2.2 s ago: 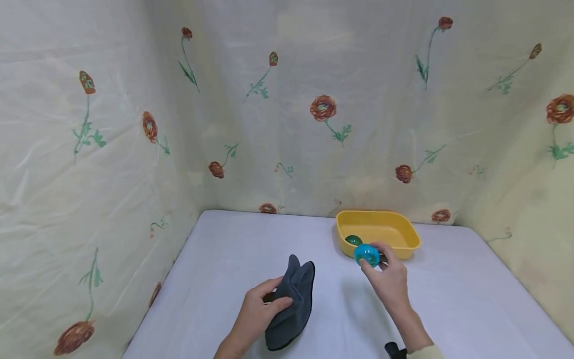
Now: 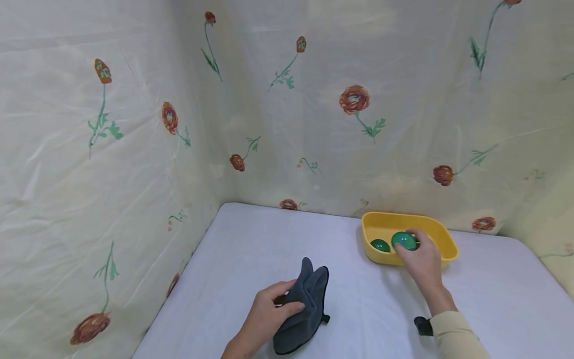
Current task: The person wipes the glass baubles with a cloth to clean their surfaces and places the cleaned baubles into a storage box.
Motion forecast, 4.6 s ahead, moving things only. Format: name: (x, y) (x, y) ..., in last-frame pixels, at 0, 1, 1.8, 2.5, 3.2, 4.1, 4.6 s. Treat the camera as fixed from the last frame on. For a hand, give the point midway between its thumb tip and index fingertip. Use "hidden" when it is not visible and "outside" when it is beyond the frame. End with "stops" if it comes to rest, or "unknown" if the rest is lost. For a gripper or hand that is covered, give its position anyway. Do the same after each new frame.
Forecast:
dark grey cloth: (303, 307) (303, 306) (305, 305) (302, 296) (294, 291) (307, 300) (331, 317)
left hand: (313, 282) (313, 282) (317, 281) (313, 273) (307, 268) (324, 286) (346, 312)

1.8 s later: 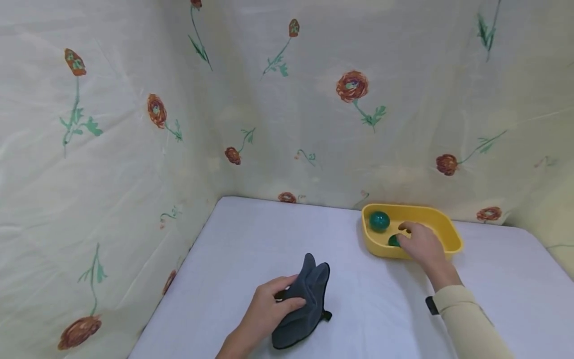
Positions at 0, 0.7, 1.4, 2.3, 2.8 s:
dark grey cloth: (302, 302) (299, 294) (291, 289) (303, 297) (329, 315)
left hand: (314, 278) (310, 270) (304, 265) (322, 284) (344, 309)
right hand: (401, 229) (402, 225) (394, 229) (392, 236) (394, 240)

